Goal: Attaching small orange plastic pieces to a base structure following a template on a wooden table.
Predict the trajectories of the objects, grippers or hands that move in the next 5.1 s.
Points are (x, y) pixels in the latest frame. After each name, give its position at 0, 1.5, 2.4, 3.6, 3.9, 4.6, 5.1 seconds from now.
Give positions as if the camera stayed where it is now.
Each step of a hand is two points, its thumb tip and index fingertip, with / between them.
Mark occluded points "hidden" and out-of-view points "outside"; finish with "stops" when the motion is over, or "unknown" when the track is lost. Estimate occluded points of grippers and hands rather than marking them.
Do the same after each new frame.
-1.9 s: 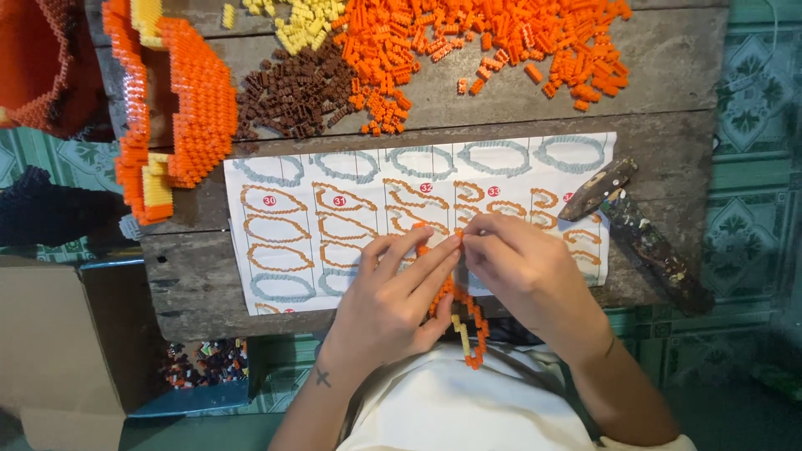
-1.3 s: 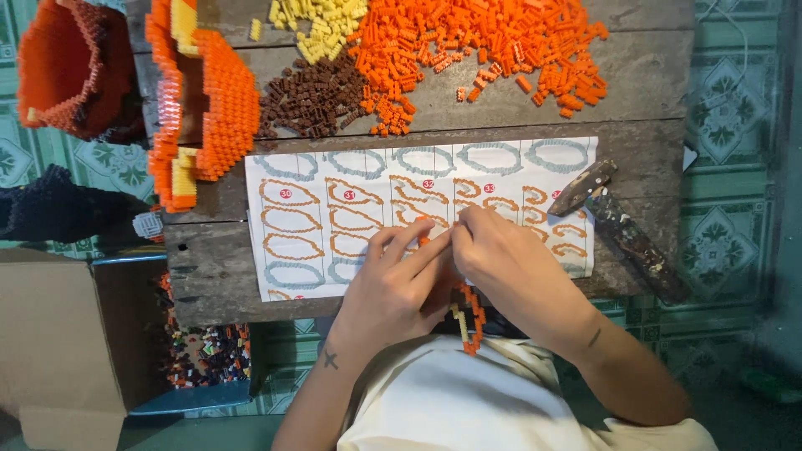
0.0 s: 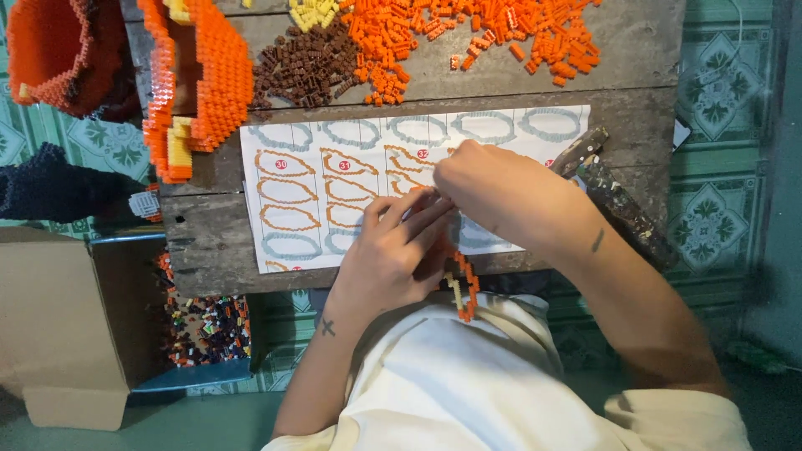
orange and yellow brick base frame: (456, 269) (446, 256) (448, 258) (427, 198) (429, 199) (477, 247) (469, 250)
small orange brick: (516, 51) (516, 51) (523, 44) (491, 204) (489, 204) (498, 198) (496, 197)
left hand: (449, 256)/(451, 220) (443, 251)/(453, 213) (433, 252)/(455, 206) (438, 241)/(454, 208) (448, 237)/(461, 207) (450, 238)/(461, 193) (458, 245)/(466, 199)
right hand: (473, 199)/(463, 198) (462, 202)/(461, 199) (527, 73)/(524, 57) (504, 221)/(497, 204) (501, 221)/(496, 204) (509, 216)/(505, 197) (506, 215)/(502, 198)

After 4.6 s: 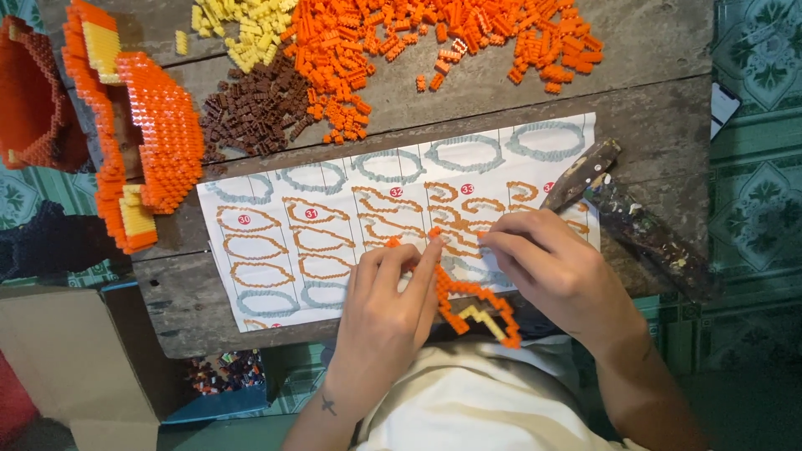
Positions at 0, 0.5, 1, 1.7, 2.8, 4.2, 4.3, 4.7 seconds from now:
orange and yellow brick base frame: (459, 296) (449, 302) (384, 256) (383, 258) (400, 305) (442, 325) stops
small orange brick: (435, 233) (437, 235) (443, 266) hidden hidden hidden hidden hidden
small orange brick: (482, 234) (480, 234) (463, 256) (446, 267) (434, 250) (445, 241) (445, 241) hidden
small orange brick: hidden hidden hidden hidden hidden hidden (467, 224) (449, 233)
left hand: (431, 285)/(437, 237) (438, 293)/(441, 245) (422, 292)/(435, 261) (419, 285)/(433, 260) (401, 302)/(422, 253) (435, 282)/(446, 250) stops
right hand: (494, 258)/(485, 240) (491, 258)/(483, 240) (478, 276)/(473, 262) (467, 285)/(462, 273) (491, 60)/(479, 34) (494, 253)/(480, 230) (479, 250)/(475, 232) (465, 251)/(462, 241)

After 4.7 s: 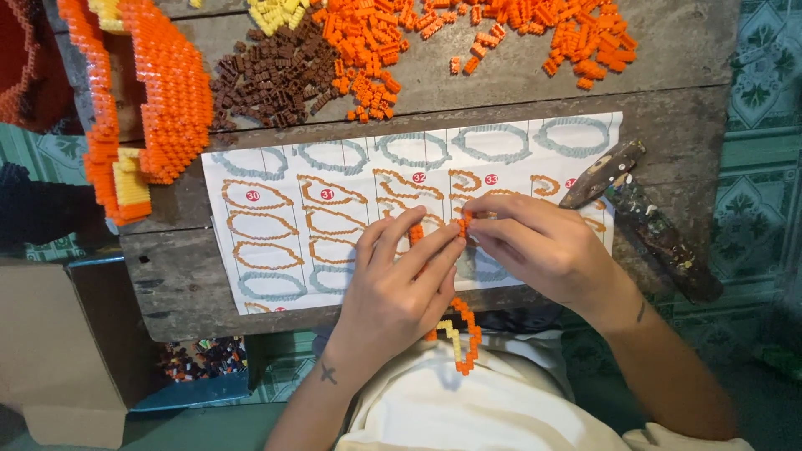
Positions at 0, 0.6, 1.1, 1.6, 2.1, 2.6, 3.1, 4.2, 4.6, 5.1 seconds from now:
orange and yellow brick base frame: (454, 311) (452, 316) (480, 310) (488, 294) (493, 292) (482, 286) (492, 293) stops
small orange brick: hidden hidden hidden hidden hidden (459, 236) (477, 248) stops
left hand: (447, 270)/(459, 237) (446, 270)/(458, 239) (460, 280)/(462, 242) (390, 69)/(393, 67) (416, 81)/(410, 82) (452, 253)/(451, 234) (467, 264)/(472, 248) (477, 257)/(482, 247) (476, 258)/(481, 249) (471, 258)/(478, 252)
right hand: (481, 239)/(480, 229) (481, 246)/(470, 224) (475, 254)/(468, 225) (485, 261)/(475, 230) (492, 252)/(489, 231) (487, 254)/(485, 229) (492, 262)/(491, 243) (496, 253)/(488, 244) stops

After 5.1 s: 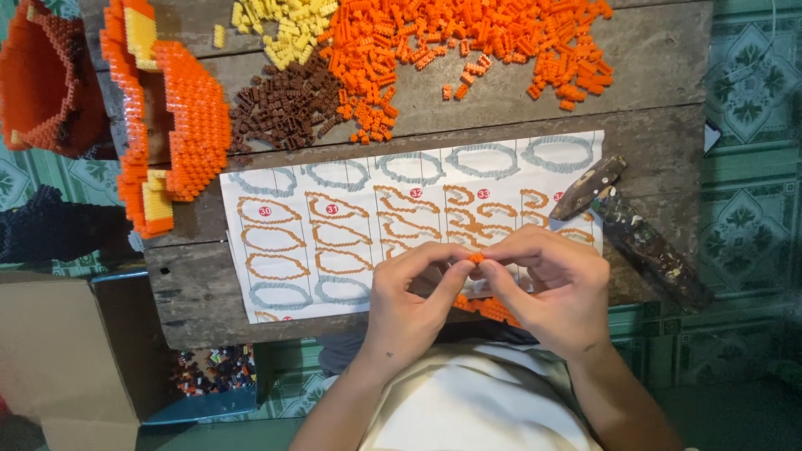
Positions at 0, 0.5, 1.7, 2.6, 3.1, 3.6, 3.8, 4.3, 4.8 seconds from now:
orange and yellow brick base frame: (489, 307) (496, 312) (496, 303) (489, 300) (482, 295) (513, 285) (516, 286) (517, 288) (544, 293)
small orange brick: (475, 258) (480, 260) hidden (489, 133) stops
left hand: (468, 269)/(473, 263) (471, 273)/(477, 266) (461, 241)/(465, 222) (461, 91)/(451, 86) (430, 258)/(445, 234) (439, 243)/(439, 239) (437, 243)/(439, 240) (439, 246)/(441, 241) (449, 102)/(461, 99)
right hand: (490, 266)/(485, 256) (492, 268)/(487, 255) (495, 273)/(492, 248) (479, 259)/(480, 242) (478, 264)/(472, 246) (456, 246)/(451, 243) (455, 245)/(449, 245) (450, 250)/(443, 247) (454, 268)/(453, 261)

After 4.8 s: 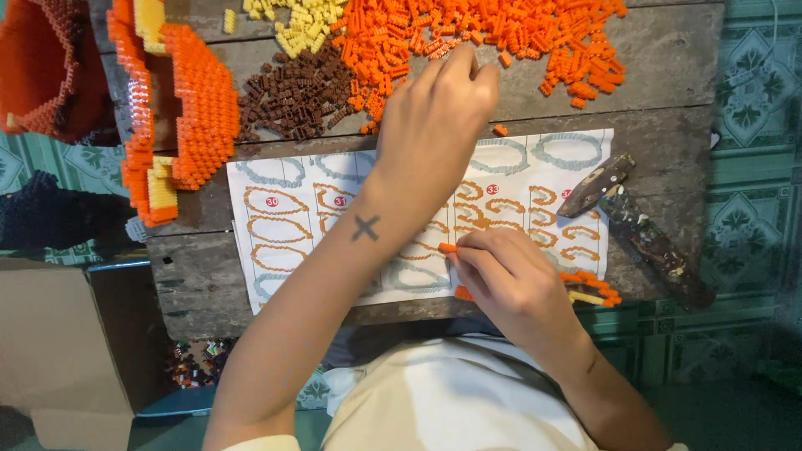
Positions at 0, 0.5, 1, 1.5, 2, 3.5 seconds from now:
orange and yellow brick base frame: (551, 288) (557, 284) (544, 288) (531, 286) (527, 287) (577, 302)
small orange brick: (446, 248) (450, 246) (453, 233) (442, 233) hidden hidden
small orange brick: hidden hidden hidden (429, 238) (431, 237) (459, 240)
left hand: (460, 95)/(473, 92) (433, 161)/(445, 152) (423, 252)/(433, 233) (426, 246)/(422, 222) (426, 244)/(420, 215) (527, 45)/(526, 47)
right hand: (460, 262)/(461, 254) (462, 267)/(458, 248) (465, 253)/(457, 235) (455, 252)/(448, 237) (448, 251)/(438, 238) (477, 261)/(468, 239)

